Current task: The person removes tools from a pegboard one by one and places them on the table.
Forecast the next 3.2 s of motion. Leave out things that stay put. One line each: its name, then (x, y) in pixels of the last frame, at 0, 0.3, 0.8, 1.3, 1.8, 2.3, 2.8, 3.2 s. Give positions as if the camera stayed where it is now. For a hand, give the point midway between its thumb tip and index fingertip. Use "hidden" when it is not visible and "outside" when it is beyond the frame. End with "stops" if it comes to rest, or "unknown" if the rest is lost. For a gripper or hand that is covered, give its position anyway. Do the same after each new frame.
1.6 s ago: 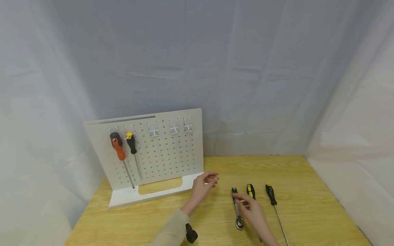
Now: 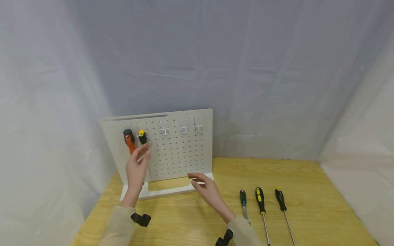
left hand: (145, 147) (139, 146) (140, 145) (142, 145) (140, 145) (135, 142) (135, 142) (140, 141)
right hand: (185, 176) (179, 170) (168, 164) (159, 166) (151, 174) (148, 176) (147, 176) (151, 177)

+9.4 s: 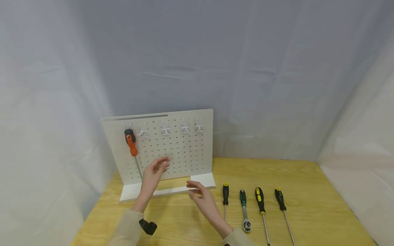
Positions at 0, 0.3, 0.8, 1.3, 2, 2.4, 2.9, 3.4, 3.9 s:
orange and black screwdriver: (134, 153) (134, 153) (134, 153) (134, 153) (135, 158) (135, 159) (132, 159) (141, 159) (161, 165)
left hand: (163, 158) (148, 154) (124, 146) (127, 143) (129, 147) (127, 146) (124, 146) (134, 145) (156, 151)
right hand: (183, 184) (177, 179) (170, 175) (160, 171) (145, 179) (140, 185) (137, 187) (145, 188) (161, 193)

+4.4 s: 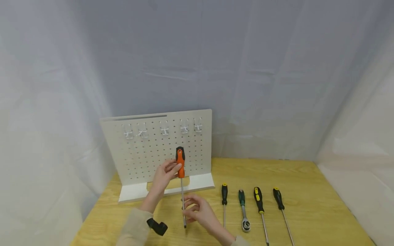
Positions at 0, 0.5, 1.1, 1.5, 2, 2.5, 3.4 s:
orange and black screwdriver: (181, 175) (197, 187) (206, 202) (207, 209) (206, 212) stops
left hand: (176, 161) (191, 173) (201, 188) (203, 195) (200, 196) stops
right hand: (178, 202) (191, 214) (199, 231) (201, 237) (200, 239) (199, 235) (199, 231)

